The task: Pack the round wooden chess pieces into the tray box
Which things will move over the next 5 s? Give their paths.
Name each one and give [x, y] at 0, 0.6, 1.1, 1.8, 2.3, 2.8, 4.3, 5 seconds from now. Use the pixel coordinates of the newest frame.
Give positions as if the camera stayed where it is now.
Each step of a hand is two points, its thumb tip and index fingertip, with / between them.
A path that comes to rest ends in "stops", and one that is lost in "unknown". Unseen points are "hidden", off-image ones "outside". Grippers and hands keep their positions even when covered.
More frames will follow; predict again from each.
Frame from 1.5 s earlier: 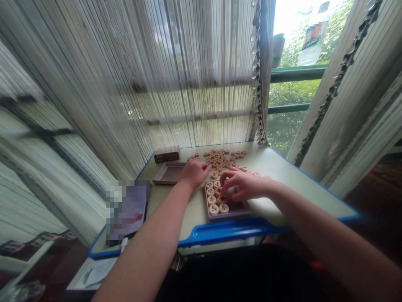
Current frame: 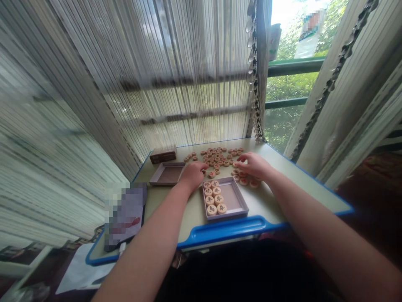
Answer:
bunch of round wooden chess pieces: [217, 159] [217, 159] [217, 159] [221, 160] [222, 162] [221, 162] [222, 168] [215, 161]
right hand: [236, 164]/[238, 164] [239, 169]/[243, 168] [250, 184]/[249, 168] [248, 187]/[240, 168] [240, 177]/[236, 169] [235, 162]/[234, 163] [213, 155]/[212, 154] [227, 167]/[221, 162]

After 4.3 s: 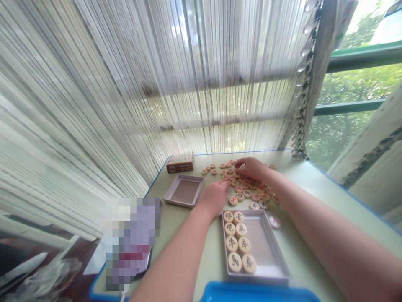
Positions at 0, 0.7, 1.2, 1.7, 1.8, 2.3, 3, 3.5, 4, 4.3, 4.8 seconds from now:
bunch of round wooden chess pieces: [247, 186] [242, 183] [242, 183] [242, 179] [242, 178] [242, 181] [239, 191] stops
left hand: [229, 188]/[232, 185] [228, 187]/[231, 188] [226, 187]/[229, 186] [232, 172]/[231, 168] [237, 170]/[233, 165] [246, 167]/[240, 165] [219, 181]/[226, 175] [221, 190]/[227, 191] [224, 189]/[227, 188] [225, 189]/[228, 190] [232, 187]/[233, 179]
right hand: [237, 170]/[236, 167] [257, 192]/[249, 183] [254, 192]/[248, 189] [252, 190]/[246, 189] [252, 190]/[247, 189] [251, 189]/[249, 190] [250, 183]/[247, 184] [250, 188]/[246, 189] [252, 189]/[246, 185] [247, 191]/[243, 184] [244, 192]/[240, 181]

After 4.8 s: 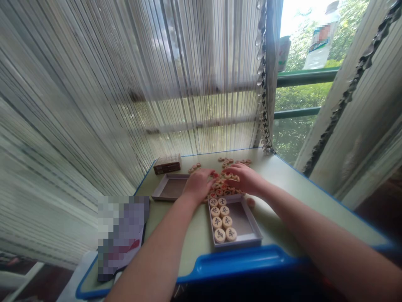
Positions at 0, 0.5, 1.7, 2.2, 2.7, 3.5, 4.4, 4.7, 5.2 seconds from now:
round wooden chess piece with red character: hidden [220, 178] [239, 211] [240, 206] [240, 201] stops
bunch of round wooden chess pieces: [222, 185] [224, 186] [229, 189] stops
left hand: [215, 180]/[216, 174] [220, 182]/[220, 173] [215, 176]/[210, 180] [214, 174]/[208, 180] [208, 174]/[206, 181] [211, 176]/[206, 183] [211, 178]/[207, 182] [211, 178]/[208, 183] [216, 179]/[215, 181]
right hand: [225, 183]/[222, 175] [224, 184]/[220, 176] [242, 216]/[240, 213] [243, 212]/[239, 211] [244, 207]/[239, 207] [240, 205]/[239, 202] [241, 203]/[238, 202] [243, 198]/[238, 195] [233, 181]/[230, 178]

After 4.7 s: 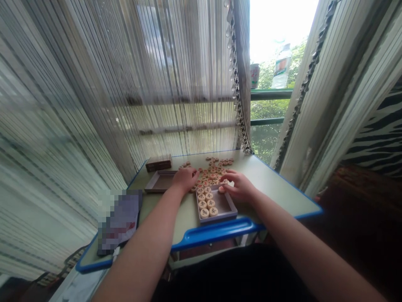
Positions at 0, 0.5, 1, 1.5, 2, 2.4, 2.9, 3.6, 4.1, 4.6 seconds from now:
round wooden chess piece with red character: hidden hidden hidden [200, 175] [200, 171] [207, 170] [209, 171] [217, 167] [220, 196] [222, 198]
left hand: [199, 172]/[197, 176] [203, 173]/[202, 175] [199, 176]/[208, 175] [198, 175]/[204, 172] [202, 172]/[204, 169] [209, 171]/[206, 166] [209, 173]/[208, 169] [189, 168]/[197, 164] [188, 172]/[196, 172] [186, 172]/[193, 170]
right hand: [225, 186]/[221, 184] [218, 173]/[215, 172] [213, 174]/[211, 175] [212, 174]/[211, 173] [214, 175]/[210, 174] [211, 174]/[209, 169] [210, 174]/[208, 171] [218, 171]/[217, 170] [224, 203]/[221, 198] [223, 200]/[220, 193]

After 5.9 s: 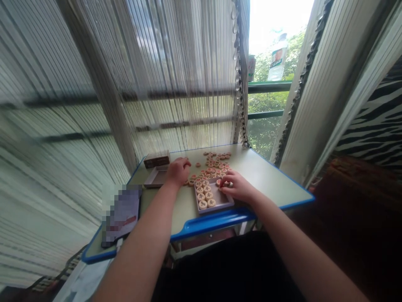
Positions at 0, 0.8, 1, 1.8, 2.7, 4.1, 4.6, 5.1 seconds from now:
round wooden chess piece with red character: hidden hidden hidden hidden [210, 165] [218, 178] stops
left hand: [186, 165]/[191, 167] [187, 166]/[192, 168] [187, 166]/[192, 169] [202, 169]/[202, 169] [201, 167]/[198, 176] [192, 172]/[192, 178] [192, 173]/[192, 175] [194, 175]/[194, 181]
right hand: [222, 189]/[220, 188] [222, 189]/[220, 188] [222, 188]/[219, 187] [211, 170]/[206, 168] [211, 168]/[208, 163] [218, 182]/[217, 180] stops

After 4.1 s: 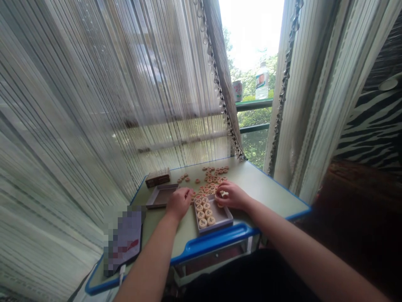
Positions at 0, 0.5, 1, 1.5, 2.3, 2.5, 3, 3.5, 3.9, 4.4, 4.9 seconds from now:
left hand: [193, 190]/[193, 195] [193, 191]/[193, 193] [195, 192]/[195, 199] [194, 193]/[194, 198] [197, 185]/[199, 188] [197, 186]/[199, 188] [198, 187]/[198, 190] [196, 187]/[198, 188] [198, 186]/[199, 187] [201, 189]/[201, 191] [194, 184]/[192, 188]
right hand: [218, 198]/[217, 196] [218, 198]/[217, 196] [219, 198]/[218, 195] [225, 188]/[223, 188] [234, 185]/[228, 184] [231, 175]/[226, 175] [226, 177]/[225, 179] [225, 184]/[224, 185] [222, 184]/[220, 184] stops

